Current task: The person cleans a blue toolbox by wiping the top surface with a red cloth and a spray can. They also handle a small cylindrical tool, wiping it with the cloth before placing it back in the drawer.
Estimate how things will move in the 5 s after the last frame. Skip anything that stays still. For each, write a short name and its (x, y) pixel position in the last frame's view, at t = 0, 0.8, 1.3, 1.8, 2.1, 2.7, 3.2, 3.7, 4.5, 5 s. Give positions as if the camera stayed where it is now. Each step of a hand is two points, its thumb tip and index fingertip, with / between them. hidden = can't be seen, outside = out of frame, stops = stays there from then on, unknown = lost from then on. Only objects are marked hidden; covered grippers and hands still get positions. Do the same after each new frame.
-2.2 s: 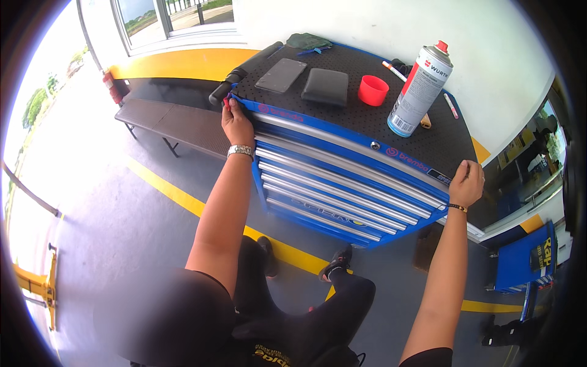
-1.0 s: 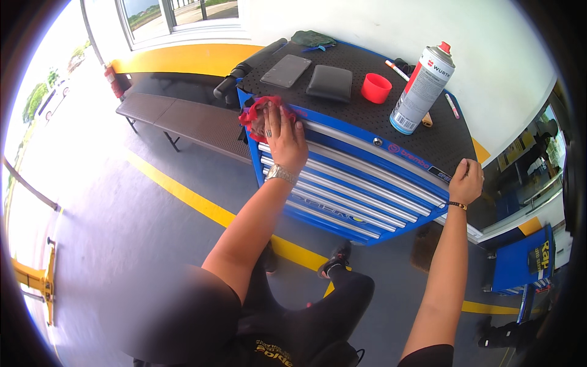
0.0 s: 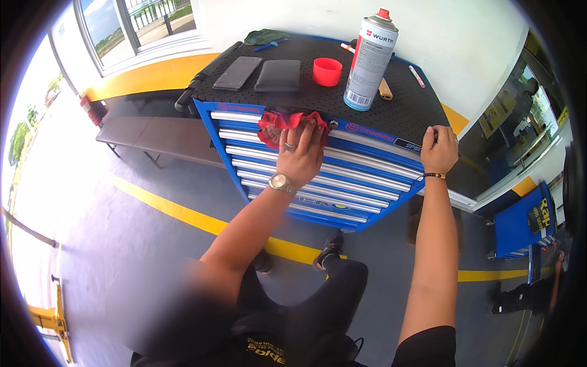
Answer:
red cleaning cloth: (292, 129) (315, 122) (324, 148) (347, 148) (336, 148) (360, 159) (261, 246) (321, 195) (345, 165) (335, 124)
Würth aerosol spray can: (371, 61) (371, 61) (371, 61) (371, 61) (371, 61) (371, 61) (371, 61) (382, 187) (367, 199) (356, 261)
left hand: (319, 147)/(319, 127) (334, 135)/(347, 124) (330, 157)/(342, 146) (359, 154)/(356, 123) (347, 154)/(353, 128) (368, 177)/(376, 153) (283, 252)/(287, 245) (324, 181)/(335, 175) (331, 147)/(350, 145) (345, 134)/(355, 118)
right hand: (430, 127)/(433, 131) (428, 127)/(433, 130) (429, 128)/(433, 132) (429, 127)/(434, 131) (428, 126)/(432, 132) (428, 127)/(433, 131) (355, 39)/(394, 14) (383, 170)/(415, 137) (358, 185)/(377, 157) (356, 256)/(381, 238)

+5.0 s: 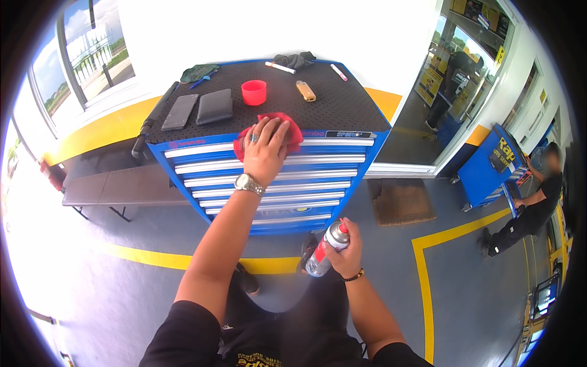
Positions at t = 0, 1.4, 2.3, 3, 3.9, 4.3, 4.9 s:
red cleaning cloth: (270, 135) (275, 135) (273, 137) (262, 138) (282, 138) (273, 136) (303, 135)
Würth aerosol spray can: (327, 250) (289, 284) (289, 281) (286, 282) stops
left hand: (280, 141)/(284, 125) (289, 140)/(282, 126) (289, 143)/(291, 119) (291, 137)/(288, 119) (313, 135)/(289, 122) (297, 133)/(294, 117) (325, 129)/(329, 116)
right hand: (324, 243)/(341, 220) (284, 278)/(293, 258) (285, 273)/(295, 254) (281, 274)/(289, 254) stops

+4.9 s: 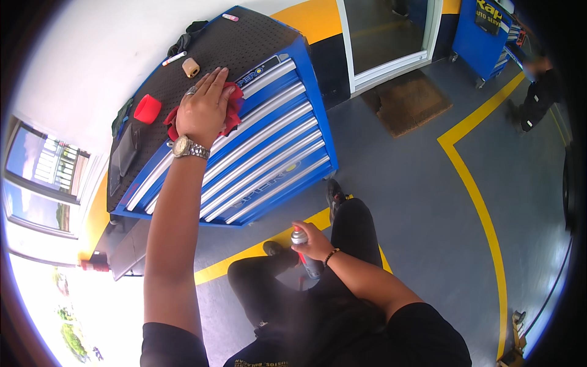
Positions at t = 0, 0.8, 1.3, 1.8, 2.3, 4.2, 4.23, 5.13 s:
red cleaning cloth: (209, 112) (243, 94) (223, 260) (230, 283) (242, 290) (173, 190) (167, 198) (184, 184)
Würth aerosol spray can: (306, 253) (308, 250) (309, 251) (287, 223) (240, 190) (351, 240) (351, 241) (345, 238)
left hand: (229, 88)/(224, 71) (261, 73)/(248, 39) (207, 251)/(203, 243) (235, 268)/(230, 270) (261, 281)/(259, 274) (197, 192)/(185, 175) (187, 200)/(172, 185) (194, 186)/(183, 176)
right hand: (295, 246)/(294, 222) (296, 244)/(297, 219) (298, 244)/(299, 220) (280, 213)/(285, 186) (224, 171)/(232, 140) (357, 217)/(365, 202) (357, 217)/(364, 202) (351, 216)/(359, 198)

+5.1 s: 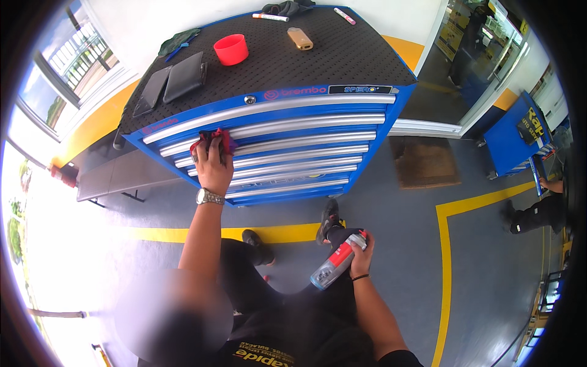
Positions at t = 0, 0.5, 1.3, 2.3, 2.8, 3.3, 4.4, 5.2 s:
red cleaning cloth: (214, 145) (231, 144) (162, 164) (367, 127) (227, 146) (171, 168) (210, 235) (231, 242)
left hand: (223, 152)/(218, 137) (237, 143)/(231, 130) (170, 164)/(161, 147) (377, 131)/(375, 124) (236, 152)/(224, 130) (175, 159)/(168, 151) (219, 224)/(215, 221) (228, 230)/(239, 223)
right hand: (353, 243)/(364, 230) (353, 241)/(364, 229) (354, 239)/(364, 227) (349, 240)/(360, 227) (345, 239)/(356, 227) (345, 236)/(358, 225) (344, 235)/(355, 224) (351, 237)/(362, 225)

